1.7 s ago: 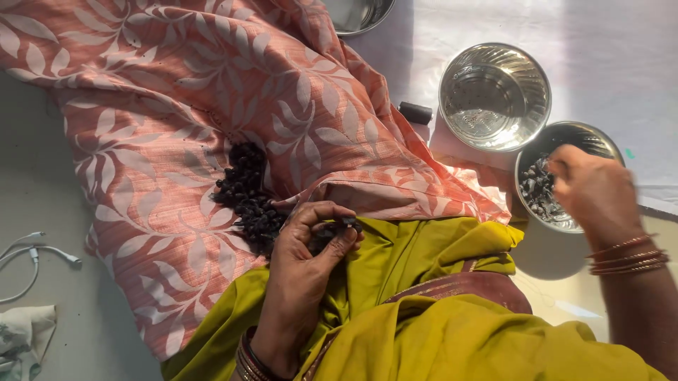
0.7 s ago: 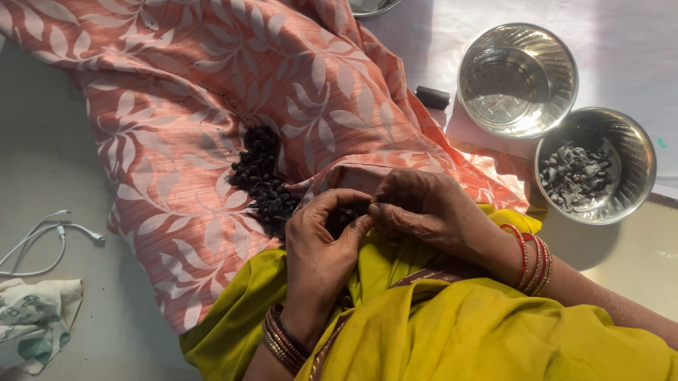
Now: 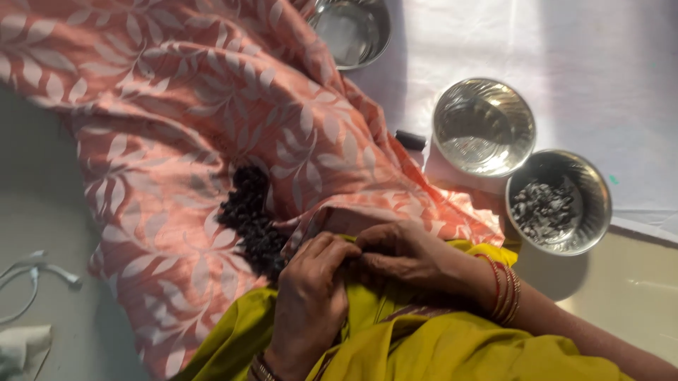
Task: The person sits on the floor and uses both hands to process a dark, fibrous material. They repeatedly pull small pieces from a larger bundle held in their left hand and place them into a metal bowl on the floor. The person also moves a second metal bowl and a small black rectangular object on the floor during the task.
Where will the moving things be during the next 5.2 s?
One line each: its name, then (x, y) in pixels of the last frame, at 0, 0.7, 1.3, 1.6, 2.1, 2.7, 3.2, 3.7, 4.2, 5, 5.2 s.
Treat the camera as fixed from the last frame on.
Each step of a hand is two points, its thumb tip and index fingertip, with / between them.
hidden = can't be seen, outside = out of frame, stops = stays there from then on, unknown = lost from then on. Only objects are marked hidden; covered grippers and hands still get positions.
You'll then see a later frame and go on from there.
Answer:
handful of dark fibrous material: (350, 252) (325, 258) (332, 260) (330, 261) (330, 267) (329, 273) (330, 263) (331, 268) (326, 264) (327, 272) (329, 265)
left hand: (336, 270)/(350, 251) (351, 257)/(350, 251) (359, 262)/(351, 248) (355, 261)/(348, 248) (356, 271)/(350, 254) (353, 275)/(353, 266) (362, 271)/(333, 225) (360, 275)/(342, 229) (346, 266)/(323, 222) (349, 278)/(322, 230) (335, 277)/(331, 230)
right hand: (363, 265)/(359, 270) (370, 253)/(361, 264) (366, 258)/(355, 258) (366, 261)/(359, 264) (366, 270)/(363, 268) (368, 274)/(359, 278) (367, 247)/(356, 257) (359, 264)/(348, 259) (357, 260)/(339, 250) (354, 268)/(344, 260) (350, 269)/(342, 264)

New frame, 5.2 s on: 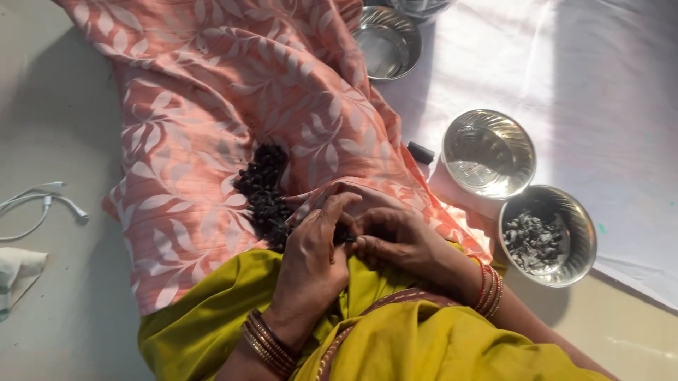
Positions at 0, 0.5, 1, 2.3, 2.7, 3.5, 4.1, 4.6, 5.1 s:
handful of dark fibrous material: (343, 233) (351, 235) (346, 229) (358, 232) (355, 240) (362, 244) (352, 238) (349, 238) (343, 234)
left hand: (347, 244)/(354, 197) (341, 241)/(360, 194) (346, 241)/(358, 193) (378, 243)/(359, 195) (373, 252)/(366, 199) (368, 250)/(363, 227) (365, 243)/(362, 230) (370, 243)/(370, 233) (367, 233)/(362, 222)
right hand: (361, 241)/(353, 239) (360, 246)/(348, 253) (363, 240)/(349, 250) (454, 213)/(439, 209) (380, 240)/(372, 234) (383, 245)/(373, 233) (372, 254)/(351, 250) (381, 252)/(373, 259) (374, 241)/(364, 227)

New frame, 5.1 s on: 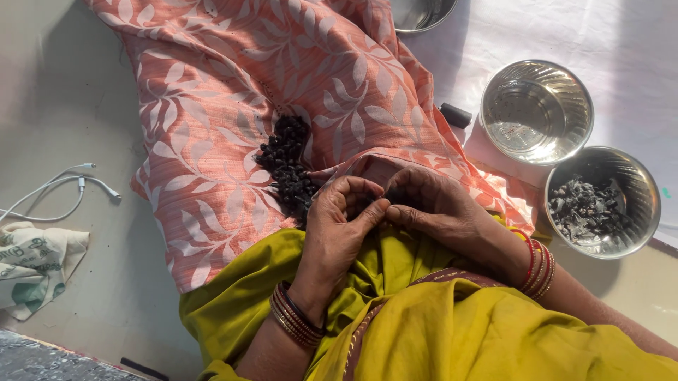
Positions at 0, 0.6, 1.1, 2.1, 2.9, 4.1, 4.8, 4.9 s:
handful of dark fibrous material: (360, 205) (368, 206) (374, 210) (376, 202) (372, 207) (356, 202) (360, 194) (360, 194)
left hand: (386, 203)/(381, 192) (382, 213)/(378, 186) (382, 216)/(387, 192) (386, 208)/(375, 202) (383, 206)/(379, 198) (381, 205)/(379, 195) (378, 197)/(356, 169) (375, 197)/(359, 170)
right hand: (394, 212)/(383, 197) (397, 212)/(398, 211) (394, 227)/(371, 217) (392, 210)/(383, 208) (404, 198)/(398, 207) (403, 203)/(391, 211) (393, 186)/(377, 189) (394, 187)/(379, 193)

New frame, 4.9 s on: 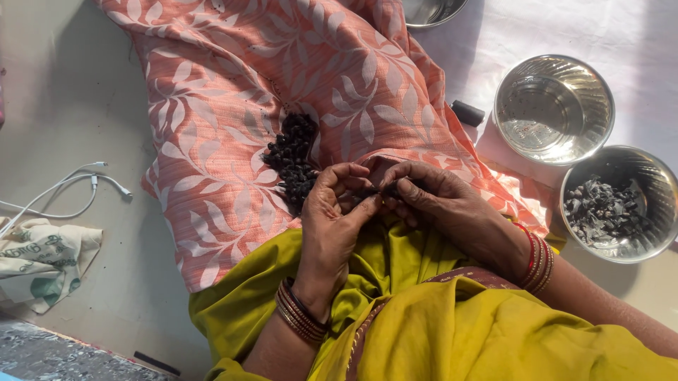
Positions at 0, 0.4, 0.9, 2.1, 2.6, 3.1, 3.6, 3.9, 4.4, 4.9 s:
handful of dark fibrous material: (366, 195) (362, 205) (363, 208) (338, 207) (357, 212) (335, 203) (366, 205) (363, 206) (361, 214) (359, 217)
left hand: (382, 198)/(365, 170) (382, 206)/(376, 181) (375, 210)/(368, 194) (358, 205)/(349, 197) (354, 212)/(362, 196) (347, 206)/(344, 193) (378, 210)/(368, 195) (380, 217)/(369, 197) (378, 221)/(375, 204) (372, 219)/(366, 208)
right hand: (401, 188)/(386, 194) (388, 207)/(385, 205) (397, 217)/(383, 222) (371, 209)/(365, 204) (374, 219)/(362, 225) (579, 179)/(587, 180) (401, 206)/(383, 186) (391, 214)/(381, 206) (388, 219)/(381, 216) (385, 227)/(371, 230)

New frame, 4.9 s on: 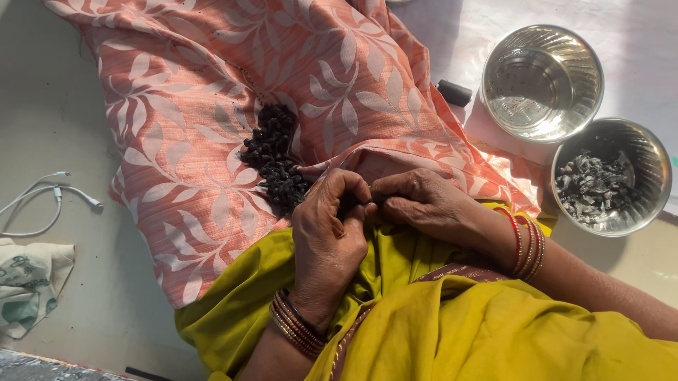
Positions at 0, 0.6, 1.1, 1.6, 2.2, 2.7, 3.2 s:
handful of dark fibrous material: (353, 202) (353, 195) (346, 197) (370, 208) (351, 198) (354, 198) (357, 204)
left hand: (366, 203)/(360, 192) (377, 202)/(350, 171) (369, 198)/(362, 174) (367, 209)/(369, 196) (370, 202)/(355, 185) (369, 203)/(351, 177) (364, 201)/(359, 194)
right hand: (380, 210)/(365, 215) (380, 187)/(367, 191) (378, 201)/(369, 197) (381, 215)/(368, 210) (385, 190)/(372, 200) (378, 199)/(368, 193) (377, 211)/(364, 202)

